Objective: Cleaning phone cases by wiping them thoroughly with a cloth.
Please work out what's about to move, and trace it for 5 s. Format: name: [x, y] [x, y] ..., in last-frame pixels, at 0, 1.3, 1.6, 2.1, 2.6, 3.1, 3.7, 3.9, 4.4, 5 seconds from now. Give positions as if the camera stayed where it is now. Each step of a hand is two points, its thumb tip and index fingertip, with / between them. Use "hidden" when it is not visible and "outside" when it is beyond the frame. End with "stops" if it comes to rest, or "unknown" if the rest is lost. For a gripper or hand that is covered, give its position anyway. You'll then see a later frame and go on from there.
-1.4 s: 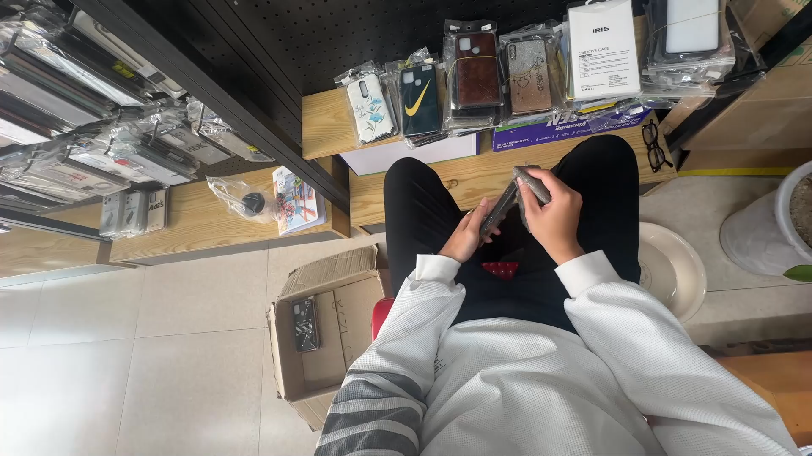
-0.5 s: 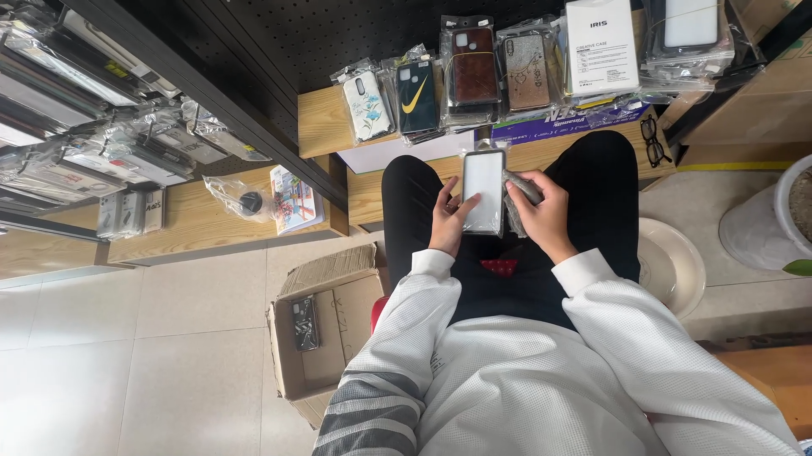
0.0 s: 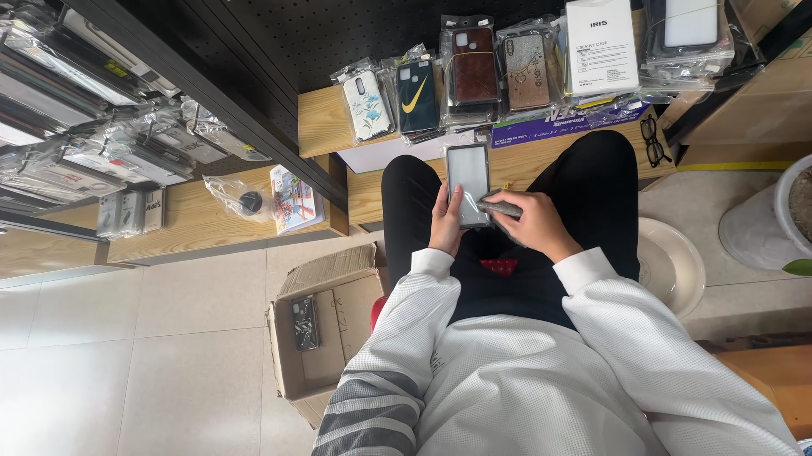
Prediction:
sunflower phone case in plastic sleeve: [468, 185] [499, 199] [504, 212] [502, 213] [505, 213] [497, 200] [490, 194] [506, 208] [501, 203] [500, 200]
gray cloth: [500, 209] [541, 178] [525, 186] [513, 195] [524, 186] [495, 218] [502, 208] [530, 184] stops
left hand: [461, 186]/[454, 176] [491, 198]/[491, 183] [502, 209]/[504, 193] [500, 205]/[500, 191] [510, 239]/[503, 198] [504, 234]/[487, 193] [501, 226]/[482, 186] [507, 239]/[500, 192] [504, 235]/[496, 192] [503, 229]/[488, 188]
right hand: [493, 211]/[488, 202] [532, 169]/[534, 164] [514, 180]/[513, 173] [502, 194]/[500, 186] [518, 186]/[512, 176] [493, 220]/[484, 214] [498, 212]/[489, 203] [521, 184]/[518, 174] stops

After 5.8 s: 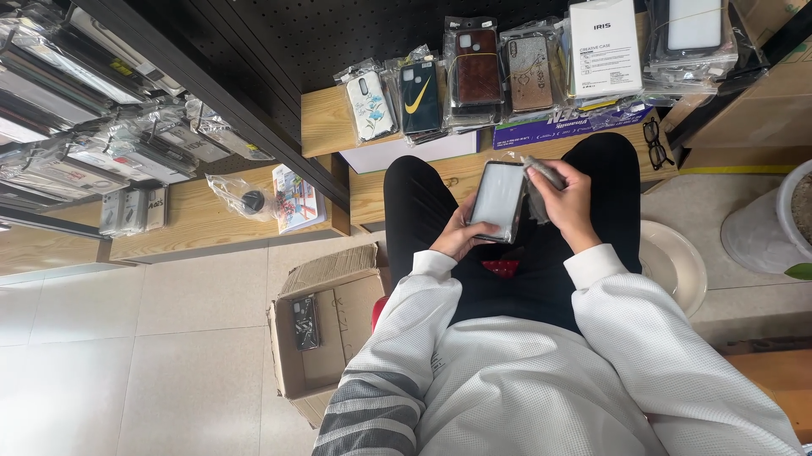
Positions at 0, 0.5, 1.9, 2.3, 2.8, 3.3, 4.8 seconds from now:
sunflower phone case in plastic sleeve: [497, 200] [509, 205] [498, 195] [502, 206] [499, 197] [476, 184] [499, 205]
gray cloth: [542, 179] [545, 180] [500, 211] [529, 188] [540, 180] [517, 196] [536, 183]
left hand: [505, 229]/[490, 192] [513, 240]/[505, 198] [492, 225]/[492, 188] [496, 229]/[503, 185] [495, 227]/[496, 181] [482, 213]/[460, 173] [495, 206]/[503, 191]
right hand: [526, 171]/[530, 165] [531, 172]/[536, 168] [490, 213]/[485, 202] [511, 183]/[517, 174] [527, 170]/[532, 168] [499, 190]/[503, 185] [520, 172]/[524, 169]

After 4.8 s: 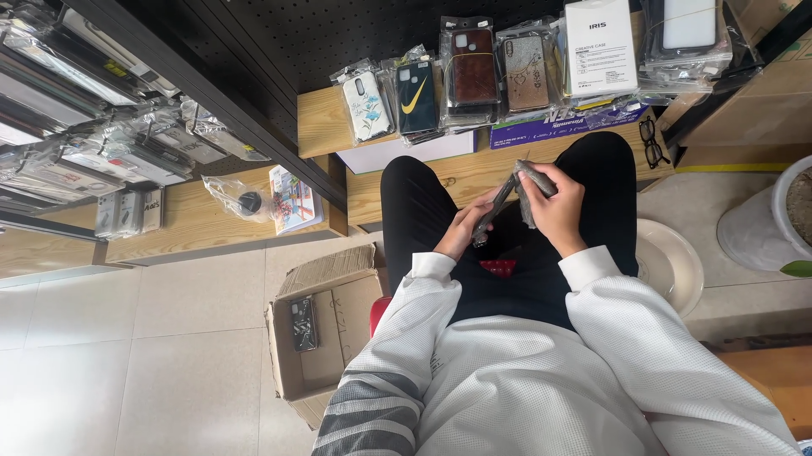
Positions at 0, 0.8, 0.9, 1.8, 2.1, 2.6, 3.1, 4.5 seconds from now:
sunflower phone case in plastic sleeve: [496, 205] [485, 191] [484, 191] [491, 195] [479, 187] [500, 200] [505, 212] [420, 181]
gray cloth: [533, 182] [518, 194] [500, 208] [526, 186] [500, 210] [537, 181] [527, 184] [492, 215]
left hand: [492, 206]/[501, 191] [472, 193]/[468, 180] [472, 194]/[468, 179] [477, 197]/[478, 184] [464, 191]/[464, 176] [487, 201]/[488, 186] [498, 206]/[500, 191] [411, 189]/[408, 170]
right hand: [517, 172]/[521, 169] [501, 190]/[503, 184] [490, 206]/[488, 198] [514, 181]/[517, 173] [494, 211]/[487, 203] [523, 173]/[528, 169] [512, 179]/[515, 175] [482, 215]/[481, 206]

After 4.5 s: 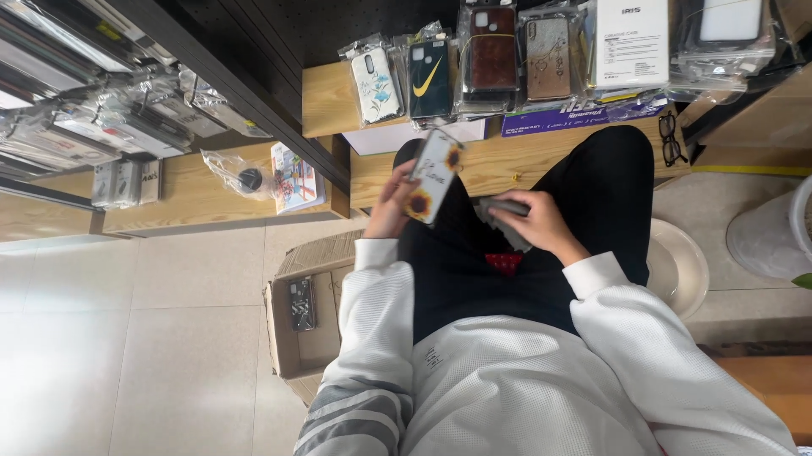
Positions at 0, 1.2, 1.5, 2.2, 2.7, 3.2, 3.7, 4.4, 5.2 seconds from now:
sunflower phone case in plastic sleeve: [431, 176] [390, 188] [388, 188] [381, 184] stops
gray cloth: [502, 212] [507, 195] [507, 192] [507, 193] [506, 195] [504, 194] [504, 203] [510, 200] [509, 207]
white phone case with blue flowers in plastic sleeve: [376, 85] [376, 85] [376, 85] [376, 85] [376, 85] [371, 79] [361, 128] [484, 179] [477, 182]
left hand: [420, 180]/[417, 160] [387, 198]/[380, 194] [383, 197]/[374, 192] [381, 197]/[362, 187] [341, 128]/[357, 142] [358, 102]/[360, 116] [391, 144]/[375, 128] [471, 180]/[471, 178] [473, 176]/[470, 174]
right hand: [492, 211]/[491, 202] [495, 187]/[498, 183] [495, 186]/[499, 180] [498, 189]/[499, 184] [497, 189]/[497, 185] [494, 189]/[492, 184] [495, 199]/[495, 192] [504, 197]/[497, 187] [501, 207]/[493, 198]

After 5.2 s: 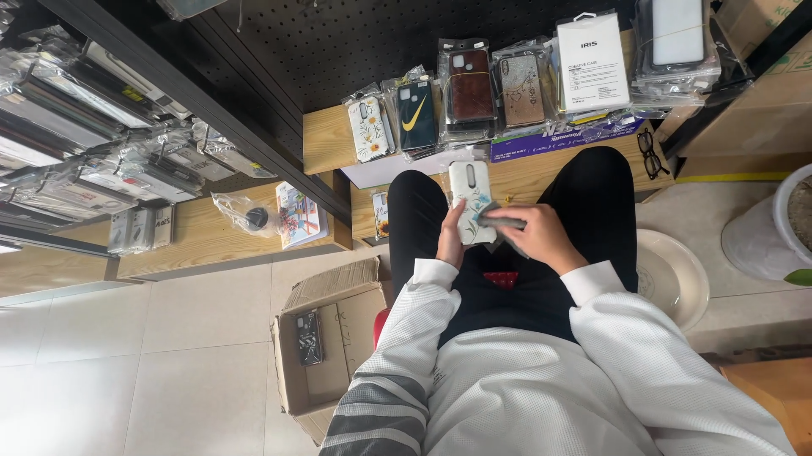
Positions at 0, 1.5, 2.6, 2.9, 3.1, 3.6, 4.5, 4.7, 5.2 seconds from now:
gray cloth: [501, 222] [529, 201] [523, 207] [539, 194] [537, 197] [524, 205] [518, 207] [533, 199] [529, 200]
white phone case with blue flowers in plastic sleeve: [472, 203] [490, 211] [494, 213] [502, 218] stops
left hand: [467, 196]/[465, 196] [475, 206]/[486, 209] [489, 203]/[482, 207] [500, 213]/[503, 209] [509, 216]/[516, 212] [479, 203]/[509, 211] [466, 200]/[508, 207] stops
right hand: [494, 222]/[486, 214] [512, 195]/[513, 186] [507, 205]/[507, 195] [527, 185]/[530, 177] [522, 189]/[524, 181] [511, 204]/[508, 195] [503, 203]/[500, 193] [519, 191]/[517, 183] [517, 194]/[517, 185]

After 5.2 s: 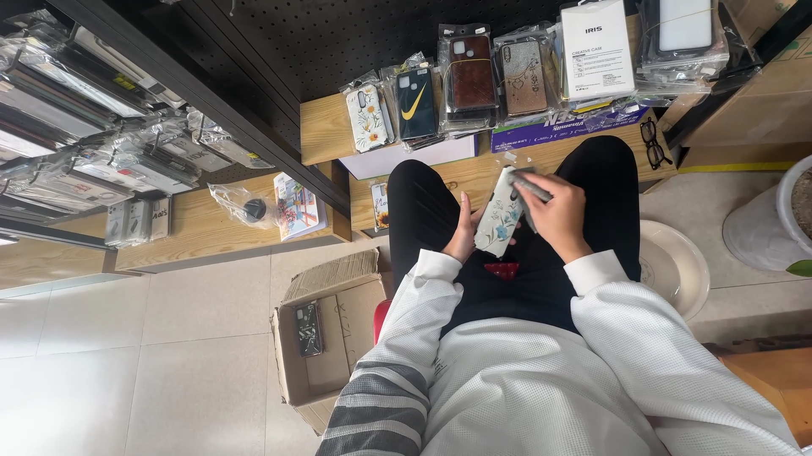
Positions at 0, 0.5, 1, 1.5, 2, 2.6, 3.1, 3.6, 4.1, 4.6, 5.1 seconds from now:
gray cloth: [529, 189] [500, 216] [489, 231] [506, 207] [506, 205] [507, 205] [503, 212] [538, 182] [507, 205] [495, 214] [505, 206]
white phone case with blue flowers in plastic sleeve: [502, 212] [493, 206] [480, 198] [488, 200] [486, 198] [470, 190] [463, 189] [492, 205] [466, 187] [462, 184] [474, 192]
left hand: [462, 191]/[508, 197] [454, 188]/[492, 193] [441, 184]/[475, 184] [465, 188]/[471, 191] [476, 187]/[471, 192] [454, 189]/[461, 189] [447, 187]/[457, 188] [477, 197]/[484, 200] [452, 185]/[458, 184] [457, 188]/[449, 179] [469, 169]/[462, 180]
right hand: [517, 183]/[517, 174] [492, 213]/[480, 206] [477, 234]/[470, 224] [497, 205]/[487, 195] [498, 204]/[490, 195] [493, 203]/[487, 193] [486, 214]/[485, 202] [519, 174]/[521, 165] [493, 203]/[491, 193] [488, 209]/[477, 198] [497, 200]/[488, 192]

